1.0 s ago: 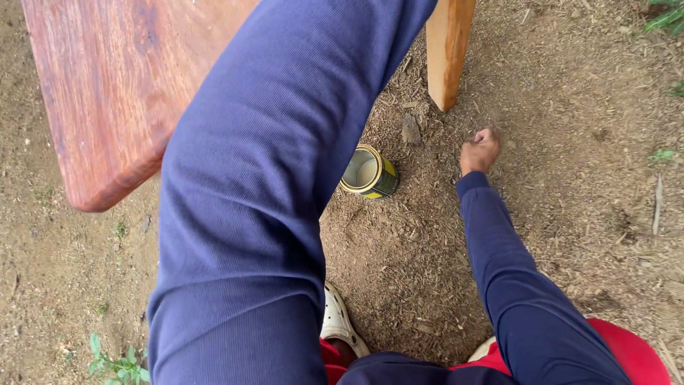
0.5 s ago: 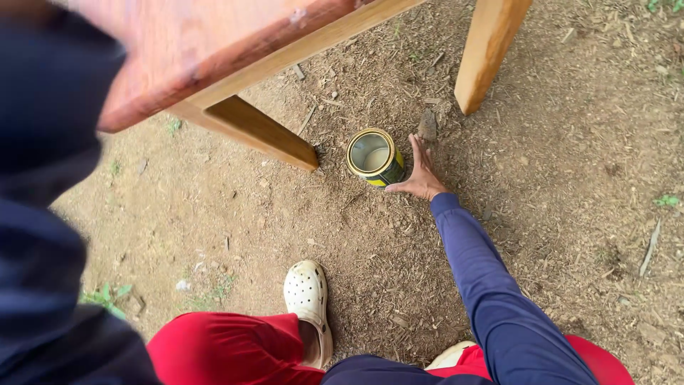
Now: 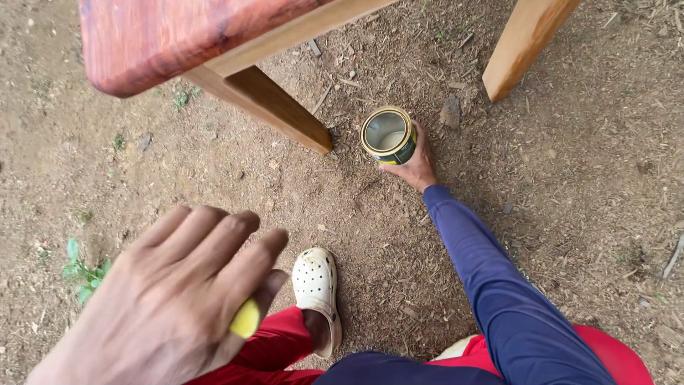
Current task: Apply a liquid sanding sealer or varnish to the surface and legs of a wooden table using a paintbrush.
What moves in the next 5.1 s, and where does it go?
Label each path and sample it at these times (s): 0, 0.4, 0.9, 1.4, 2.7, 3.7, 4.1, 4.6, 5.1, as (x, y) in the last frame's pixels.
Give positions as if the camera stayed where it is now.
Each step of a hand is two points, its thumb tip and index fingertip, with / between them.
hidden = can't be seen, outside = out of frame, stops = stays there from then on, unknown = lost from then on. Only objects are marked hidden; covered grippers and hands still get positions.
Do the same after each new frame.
open green and yellow can of sealer: (389, 137) (406, 131) (517, 161) (519, 212) (499, 205) (499, 214) (498, 215) (496, 213) (510, 198)
paintbrush with blue and yellow handle: (245, 318) (290, 190) (386, 181) (493, 203) (487, 206) (494, 205) (498, 207) (501, 205) (482, 191)
left hand: (268, 268)/(268, 223) (315, 199)/(317, 186) (399, 203)/(380, 187) (502, 208)/(493, 198) (507, 199)/(492, 195) (512, 202)/(502, 192) (513, 203)/(502, 192) (516, 207)/(508, 195) (502, 185)/(486, 186)
right hand: (379, 170)/(416, 117) (390, 161)/(423, 109) (492, 201)/(546, 122) (491, 241)/(553, 178) (479, 231)/(538, 178) (471, 244)/(526, 182) (472, 240)/(525, 182) (473, 238)/(524, 182) (482, 231)/(547, 172)

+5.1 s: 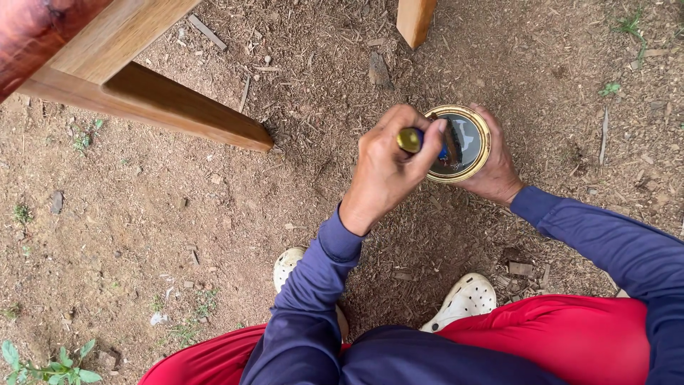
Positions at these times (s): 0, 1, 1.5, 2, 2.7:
open green and yellow can of sealer: (454, 143) (481, 116) (493, 108) (478, 109) (489, 97)
paintbrush with blue and yellow handle: (427, 143) (454, 108) (449, 84) (419, 77) (388, 82)
left hand: (444, 131)/(429, 137) (468, 128)/(462, 103) (458, 76)/(451, 65) (420, 54)/(410, 65) (359, 63)/(361, 69)
right hand: (440, 183)/(479, 108) (464, 169)/(520, 76) (449, 154)/(521, 89) (439, 156)/(505, 93) (442, 144)/(505, 93)

